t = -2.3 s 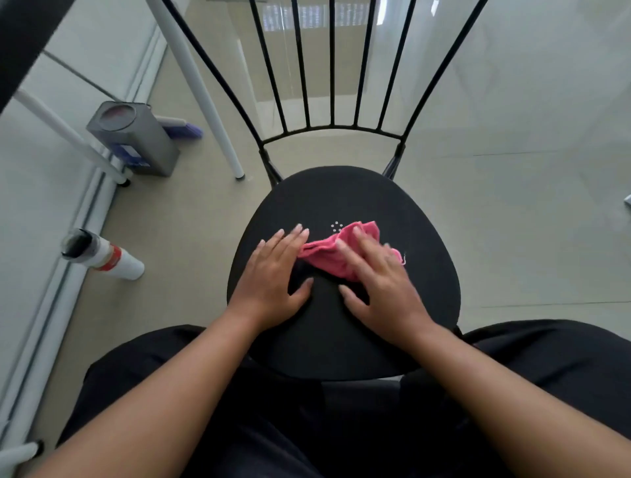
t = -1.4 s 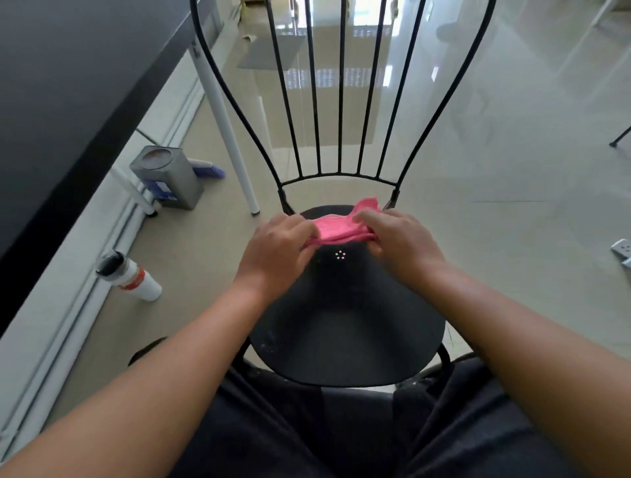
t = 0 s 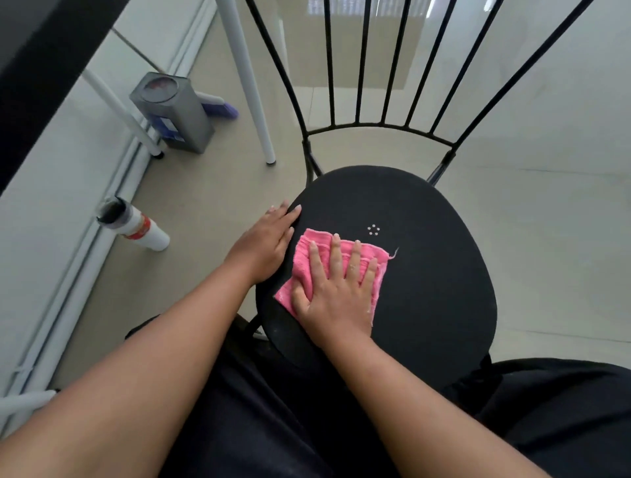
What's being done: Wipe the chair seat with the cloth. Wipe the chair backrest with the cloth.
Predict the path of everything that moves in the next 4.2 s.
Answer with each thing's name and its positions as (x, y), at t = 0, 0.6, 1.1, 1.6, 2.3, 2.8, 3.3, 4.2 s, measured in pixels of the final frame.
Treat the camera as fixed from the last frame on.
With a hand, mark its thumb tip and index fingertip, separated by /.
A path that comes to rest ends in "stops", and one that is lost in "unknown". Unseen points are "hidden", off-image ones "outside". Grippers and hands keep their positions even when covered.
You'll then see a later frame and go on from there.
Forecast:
pink cloth: (333, 273) (423, 266) (389, 289) outside outside outside outside outside
left hand: (290, 229)/(297, 206) (323, 235)/(321, 206) (325, 270)/(318, 253) outside outside outside outside outside
right hand: (296, 278)/(318, 238) (390, 272)/(406, 233) (360, 294)/(363, 260) outside outside outside outside outside

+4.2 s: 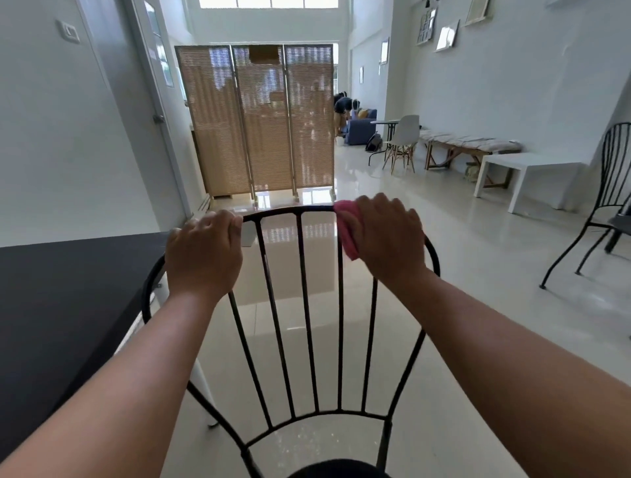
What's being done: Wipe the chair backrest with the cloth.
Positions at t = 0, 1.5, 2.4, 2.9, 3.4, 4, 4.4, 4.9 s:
pink cloth: (348, 227) (421, 247) (423, 276) (384, 228) (367, 235) (365, 281) (356, 400) (363, 243)
left hand: (235, 217)/(229, 231) (357, 198)/(335, 209) (354, 197)/(336, 214) (339, 201)/(322, 211) (339, 198)/(325, 215) stops
right hand: (347, 207)/(363, 211) (417, 237)/(425, 243) (418, 259)/(426, 256) (379, 241)/(387, 213) (370, 233)/(378, 229) (363, 283)/(368, 284) (355, 402)/(362, 396) (371, 219)/(370, 225)

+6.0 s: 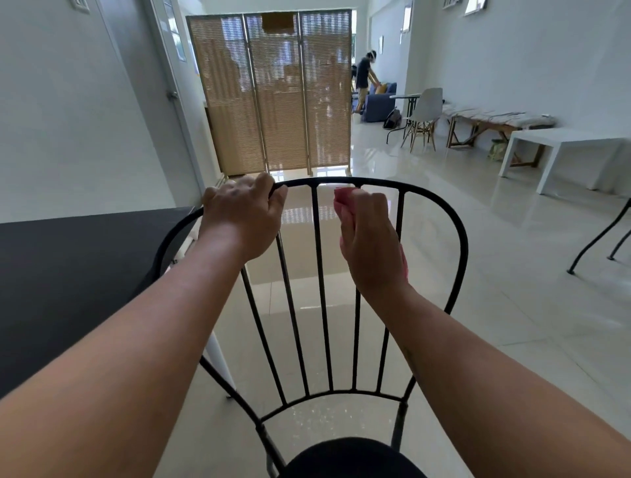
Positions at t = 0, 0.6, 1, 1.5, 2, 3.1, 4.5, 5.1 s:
pink cloth: (346, 202) (345, 315) (345, 387) (344, 218) (345, 233) (314, 200) (308, 280) (255, 205)
left hand: (283, 184)/(270, 197) (284, 184)/(266, 191) (285, 183)/(265, 191) (284, 183)/(265, 190) (285, 185)/(269, 193) (262, 185)/(248, 196) (262, 183)/(244, 196) (224, 196)/(218, 216)
right hand: (344, 208)/(348, 199) (349, 306)/(359, 316) (352, 377)/(358, 373) (353, 189)/(363, 190) (354, 213)/(359, 214) (305, 191)/(316, 192) (306, 281)/(315, 286) (251, 206)/(260, 206)

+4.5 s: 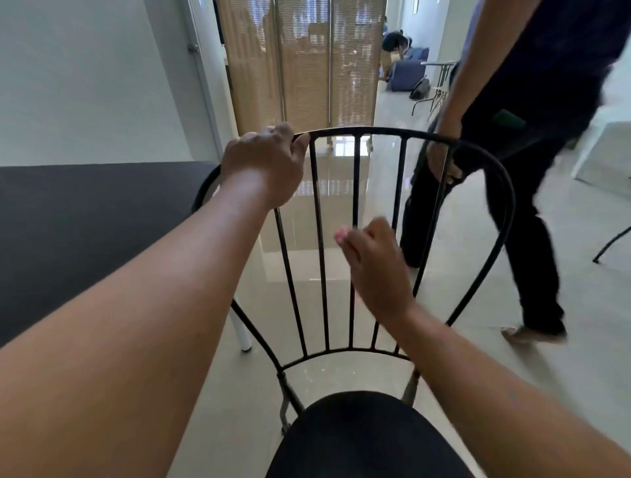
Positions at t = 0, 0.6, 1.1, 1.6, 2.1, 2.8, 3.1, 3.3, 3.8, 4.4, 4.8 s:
pink cloth: (342, 236) (296, 153) (312, 243) (320, 342) (293, 151) (262, 203) (262, 219) (252, 165) (286, 313) (270, 251) (267, 221)
left hand: (305, 130)/(284, 144) (267, 141)/(257, 163) (270, 140)/(253, 162) (270, 144)/(252, 164) (266, 149)/(256, 161) (189, 189)/(199, 227) (189, 189)/(192, 231) stops
right hand: (341, 237)/(349, 242) (293, 153)/(301, 155) (308, 250)/(313, 249) (317, 353)/(320, 352) (290, 147)/(302, 152) (257, 207)/(265, 203) (253, 221)/(264, 220) (247, 163)/(259, 166) (276, 327)/(289, 324) (264, 254)/(276, 257) (262, 227)/(271, 227)

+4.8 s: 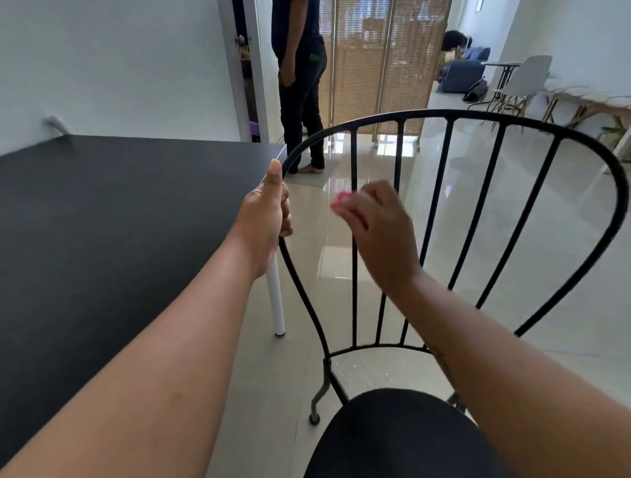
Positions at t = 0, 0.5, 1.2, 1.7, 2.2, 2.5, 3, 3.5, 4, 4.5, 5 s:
pink cloth: (344, 201) (345, 329) (370, 470) (370, 440) (343, 381) (340, 386) (343, 361) (349, 358) (346, 368) (341, 377) (368, 419)
left hand: (275, 160)/(273, 202) (276, 162)/(275, 202) (299, 344)/(298, 339) (374, 436)/(359, 399) (335, 363)/(320, 366) (329, 365)/(317, 367) (339, 377)/(338, 352) (346, 382)/(345, 356) (347, 378)/(343, 373) (343, 377)/(336, 375) (362, 443)/(363, 423)
right hand: (339, 206)/(347, 207) (344, 334)/(345, 333) (370, 415)/(370, 415) (405, 448)/(394, 411) (397, 447)/(394, 416) (397, 447)/(394, 415) (397, 447)/(394, 416) (397, 447)/(394, 416) (397, 446)/(394, 416) (396, 445)/(393, 414) (390, 445)/(391, 402)

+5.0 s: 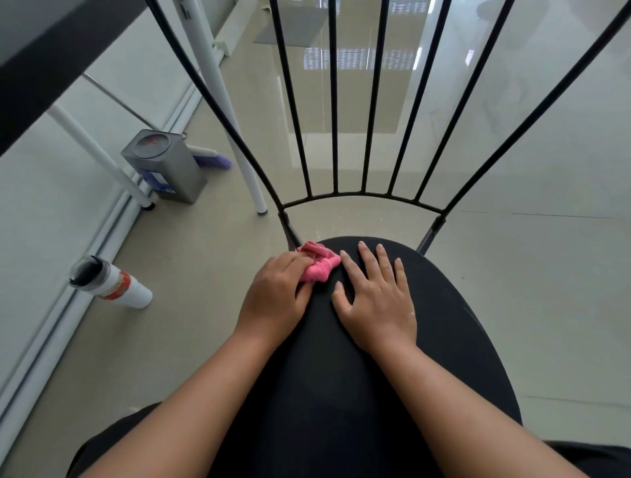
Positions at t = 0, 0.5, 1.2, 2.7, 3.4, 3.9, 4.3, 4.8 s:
pink cloth: (318, 261) (313, 235) (328, 207) (175, 61) (160, 13) (277, 205) (119, 32) (339, 270)
left hand: (311, 281)/(313, 265) (312, 245)/(308, 237) (329, 212)/(320, 212) (171, 43)/(159, 35) outside (283, 195)/(264, 192) (129, 2)/(85, 13) (341, 261)/(317, 251)
right hand: (339, 282)/(346, 246) (340, 282)/(345, 249) (342, 283)/(346, 255) outside outside outside (288, 51)/(269, 65) (398, 289)/(395, 261)

